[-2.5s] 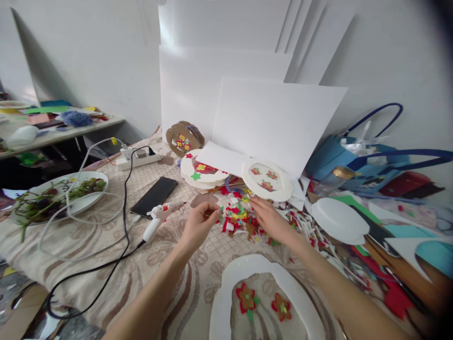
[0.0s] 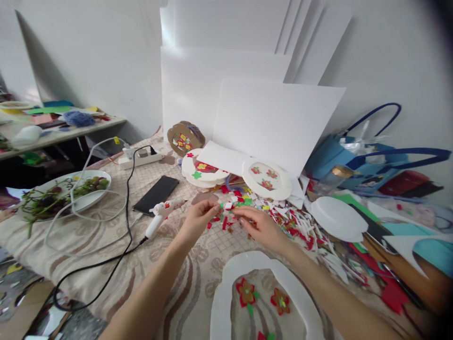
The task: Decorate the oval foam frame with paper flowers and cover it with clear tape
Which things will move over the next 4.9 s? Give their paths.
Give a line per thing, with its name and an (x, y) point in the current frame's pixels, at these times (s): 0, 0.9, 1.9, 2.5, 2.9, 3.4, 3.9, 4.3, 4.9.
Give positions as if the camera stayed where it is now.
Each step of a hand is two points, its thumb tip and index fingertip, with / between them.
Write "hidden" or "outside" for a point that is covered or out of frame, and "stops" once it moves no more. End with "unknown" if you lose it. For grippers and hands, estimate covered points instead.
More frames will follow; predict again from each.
small green paper leaf: (233, 212) (242, 208) (259, 222) (320, 306) (317, 327) (300, 321) (294, 318) (291, 317) (309, 339)
left hand: (223, 206)/(221, 211) (220, 206)/(218, 202) (234, 222)/(231, 227) (241, 233)/(237, 236) (247, 244)/(242, 243) (252, 254)/(248, 249) (252, 260)/(250, 251) (252, 259)/(249, 250) outside
right hand: (243, 221)/(231, 214) (242, 210)/(244, 213) (262, 223)/(262, 226) (330, 314)/(325, 312) outside/(321, 335) outside/(301, 332) (312, 337)/(297, 328) (312, 338)/(294, 328) outside

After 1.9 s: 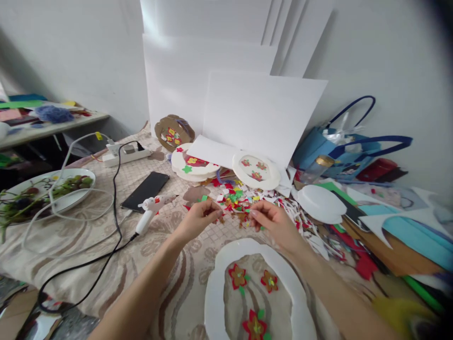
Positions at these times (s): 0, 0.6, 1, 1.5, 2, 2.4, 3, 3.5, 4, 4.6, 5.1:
small green paper leaf: (248, 211) (304, 281) (301, 299) (286, 296) (281, 294) (279, 294) (293, 308) (299, 311) (299, 309) (275, 294) (269, 289)
left hand: (224, 212)/(222, 218) (232, 222)/(228, 226) (238, 232)/(234, 231) (242, 241)/(239, 237) (243, 246)/(241, 239) (243, 246)/(240, 238) (293, 318)/(300, 314) (298, 315)/(299, 319) (276, 282)/(282, 285) (248, 249)/(256, 243) (247, 250)/(254, 243)
right hand: (251, 211)/(251, 214) (312, 287)/(308, 285) (314, 310)/(304, 306) (302, 313)/(288, 305) (296, 309)/(284, 303) (297, 309)/(281, 303) (300, 309)/(296, 312) (309, 321)/(300, 317) (309, 318)/(302, 318) (287, 310)/(276, 303) (282, 302)/(272, 296)

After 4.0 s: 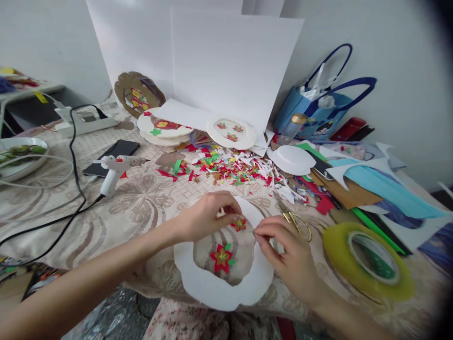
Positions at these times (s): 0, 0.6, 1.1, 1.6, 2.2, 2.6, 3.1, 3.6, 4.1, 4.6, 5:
small green paper leaf: (253, 232) (239, 231) (234, 227) stops
left hand: (235, 215)/(241, 218) (215, 198)/(223, 191) stops
right hand: (261, 237)/(254, 237) (248, 240)/(239, 236) (244, 234)/(236, 232) (242, 233)/(234, 233) (241, 234)/(234, 233) (241, 234)/(235, 235) (240, 234)/(236, 237) (238, 232)/(237, 238) (243, 232)/(235, 231) (248, 234)/(233, 230) (265, 200)/(253, 192)

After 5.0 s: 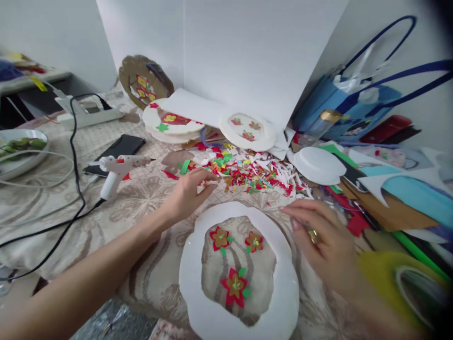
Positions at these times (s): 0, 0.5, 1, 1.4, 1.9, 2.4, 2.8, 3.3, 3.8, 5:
small green paper leaf: hidden hidden hidden hidden hidden hidden hidden hidden (267, 179) (220, 182)
left hand: (213, 185)/(218, 183) (210, 183)/(210, 186) (208, 182)/(209, 184) (208, 186)/(208, 192) (206, 186)/(207, 192) (206, 186)/(207, 191) (206, 186)/(207, 191) (206, 186)/(207, 190) (206, 187)/(207, 192) (215, 188)/(218, 188)
right hand: (294, 224)/(279, 212) (304, 199)/(296, 192) (293, 203)/(285, 198) (277, 190)/(269, 189) (271, 181)/(265, 180) (271, 180)/(268, 178) (270, 182)/(265, 183) (265, 185)/(258, 186) (271, 180)/(266, 181) (225, 186)/(222, 186)

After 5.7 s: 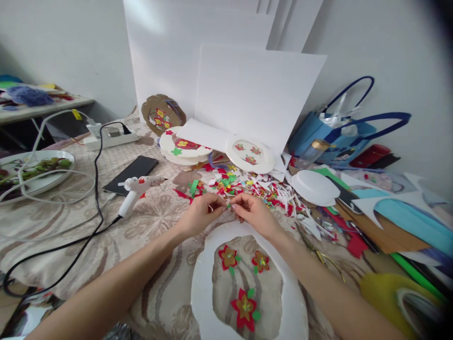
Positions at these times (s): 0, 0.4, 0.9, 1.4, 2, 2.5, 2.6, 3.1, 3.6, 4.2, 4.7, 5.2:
small green paper leaf: (229, 204) (254, 219) (273, 272) (271, 272) (269, 271) (268, 271) (268, 271) (267, 271) (268, 276) stops
left hand: (223, 209)/(226, 211) (224, 207)/(226, 209) (228, 214)/(230, 214) (230, 218)/(232, 218) (232, 223)/(234, 223) (232, 222)/(234, 223) (232, 222)/(234, 223) (232, 222)/(234, 223) (231, 222)/(233, 223) (230, 221)/(232, 221) (225, 211)/(227, 212) (213, 197)/(215, 192)
right hand: (232, 207)/(231, 207) (263, 228)/(254, 227) (289, 285)/(274, 279) (286, 285)/(273, 279) (286, 286)/(271, 277) (284, 283)/(269, 277) (284, 283)/(269, 277) (282, 284)/(269, 277) (286, 284)/(269, 273) (291, 286)/(272, 280) (322, 266)/(311, 259) (340, 267)/(332, 258)

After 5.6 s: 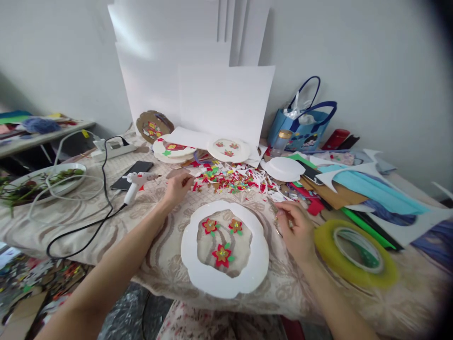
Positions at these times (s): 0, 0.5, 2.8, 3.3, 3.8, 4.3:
left hand: (193, 180)/(194, 182) (190, 178)/(190, 185) outside (198, 189)/(196, 192) (198, 198)/(196, 201) (198, 215)/(198, 211)
right hand: (282, 212)/(276, 207) (283, 211)/(276, 206) (278, 214)/(272, 208) (290, 211)/(285, 206) (269, 218)/(265, 213) (262, 216)/(257, 211)

